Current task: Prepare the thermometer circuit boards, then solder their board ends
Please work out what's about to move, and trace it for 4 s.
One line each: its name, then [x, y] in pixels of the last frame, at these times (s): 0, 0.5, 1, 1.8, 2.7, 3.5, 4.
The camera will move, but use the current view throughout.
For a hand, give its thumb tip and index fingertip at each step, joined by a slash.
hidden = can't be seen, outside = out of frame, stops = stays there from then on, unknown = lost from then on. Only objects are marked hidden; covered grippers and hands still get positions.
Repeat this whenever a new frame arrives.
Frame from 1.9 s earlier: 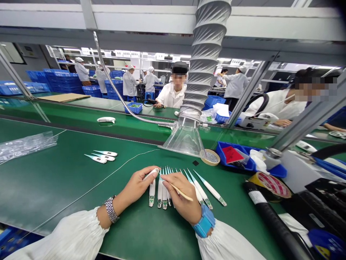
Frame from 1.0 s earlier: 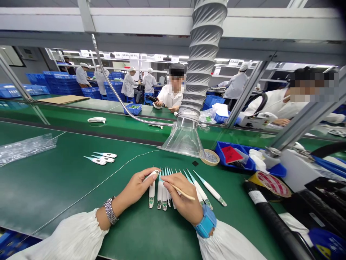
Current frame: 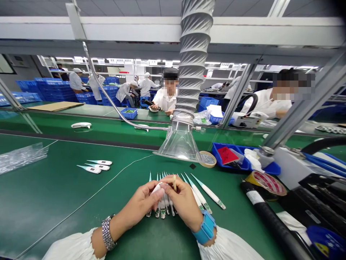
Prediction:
wooden-handled pick tool: [175, 185] [174, 185] [175, 181] [179, 179] [177, 182] [174, 182] [202, 193]
white thermometer with teal tip: [155, 191] [153, 192] [154, 196] [134, 194] [140, 206] stops
white thermometer with teal tip: [90, 169] [90, 169] [90, 169] [90, 169] [90, 169] [89, 170] [148, 184]
left hand: [164, 188]/[166, 195] [166, 185]/[169, 194] [163, 186]/[163, 196] [140, 184]/[133, 194] [139, 187]/[144, 179] [95, 171]/[100, 172] [160, 178]/[162, 179]
right hand: [162, 183]/[163, 193] [164, 181]/[162, 188] [165, 180]/[163, 182] [172, 177]/[169, 177] [170, 180]/[166, 179] [168, 182]/[165, 179] [194, 175]/[176, 183]

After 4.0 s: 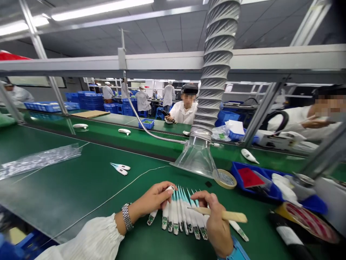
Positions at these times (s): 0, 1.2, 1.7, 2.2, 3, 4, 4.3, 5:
wooden-handled pick tool: [221, 214] [197, 204] [197, 205] [198, 202] [199, 204] [208, 201] [189, 196] [189, 192]
white thermometer with teal tip: [165, 194] hidden hidden [164, 197] [164, 198] [168, 194] [172, 199] [170, 206]
right hand: [212, 193]/[192, 199] [180, 200]/[178, 201] [178, 201]/[176, 200] [181, 197]/[179, 196] [179, 198]/[177, 198] [194, 193]/[187, 202] [179, 195]/[176, 193] [180, 192]/[178, 195]

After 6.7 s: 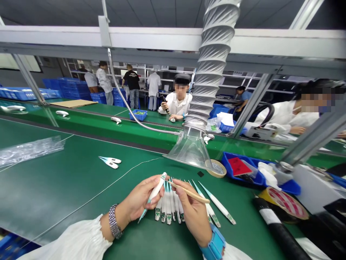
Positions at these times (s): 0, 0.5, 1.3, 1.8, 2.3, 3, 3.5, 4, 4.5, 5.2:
wooden-handled pick tool: [191, 194] [193, 197] [183, 211] [200, 198] [200, 193] [201, 194] [200, 193] [198, 196] [202, 194] [194, 194]
white thermometer with teal tip: [155, 192] [153, 193] [152, 192] [152, 191] [131, 186] [148, 204] [147, 209] stops
white thermometer with teal tip: [110, 163] [110, 163] [110, 163] [110, 163] [110, 163] [110, 163] [108, 162] [124, 161] [155, 180] [157, 187]
left hand: [163, 178]/[167, 179] [163, 177]/[167, 178] [163, 177]/[168, 179] [161, 175]/[166, 175] [140, 172]/[134, 181] [144, 187]/[147, 185] [116, 168]/[125, 165] [127, 163]/[131, 161] [165, 178]/[165, 180] [166, 188]/[170, 187]
right hand: [177, 187]/[171, 181] [177, 190]/[171, 183] [170, 199]/[163, 189] [184, 189]/[177, 184] [186, 185]/[179, 181] [187, 185]/[179, 182] [186, 186]/[179, 181] [180, 187]/[177, 182] [182, 182]/[179, 180] [176, 186]/[171, 187]

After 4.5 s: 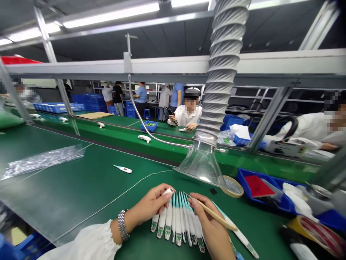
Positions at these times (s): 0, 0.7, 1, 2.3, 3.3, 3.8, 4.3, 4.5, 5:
wooden-handled pick tool: [215, 215] [206, 214] [205, 213] [207, 213] [207, 209] [207, 218] [214, 204] [194, 210] [194, 200]
white thermometer with teal tip: [165, 194] [168, 202] [169, 202] [168, 202] [170, 201] [169, 201] [172, 199] [177, 204] [177, 208]
left hand: [175, 193]/[175, 195] [176, 204]/[180, 204] [177, 205]/[182, 206] [176, 203]/[181, 201] [177, 201]/[182, 198] [176, 200]/[180, 196] [179, 198]/[180, 201] [183, 204]/[186, 209] [184, 211]/[191, 204]
right hand: [193, 199]/[190, 197] [187, 203]/[181, 203] [186, 203]/[181, 203] [186, 204]/[182, 202] [188, 201]/[183, 200] [185, 206]/[177, 200] [199, 199]/[190, 205] [186, 201]/[181, 199] [185, 203]/[182, 206]

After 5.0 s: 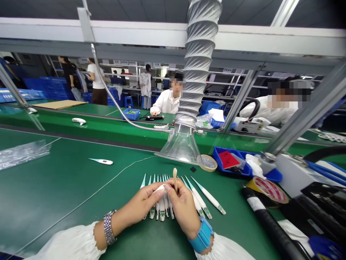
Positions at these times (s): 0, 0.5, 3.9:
wooden-handled pick tool: [175, 179] [177, 177] [200, 191]
white thermometer with teal tip: [103, 161] [103, 161] [155, 182]
left hand: [166, 190]/[173, 182] [166, 188]/[170, 187] [165, 180]/[167, 180]
right hand: [166, 183]/[164, 186] [170, 178]/[166, 179] [179, 174]/[176, 179]

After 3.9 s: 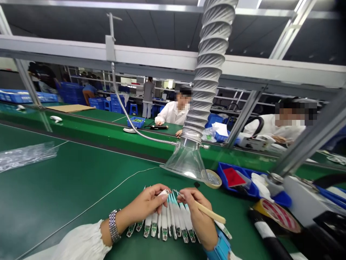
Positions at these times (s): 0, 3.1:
wooden-handled pick tool: [205, 210] [194, 203]
right hand: [184, 189]/[180, 194] [173, 195]/[172, 192]

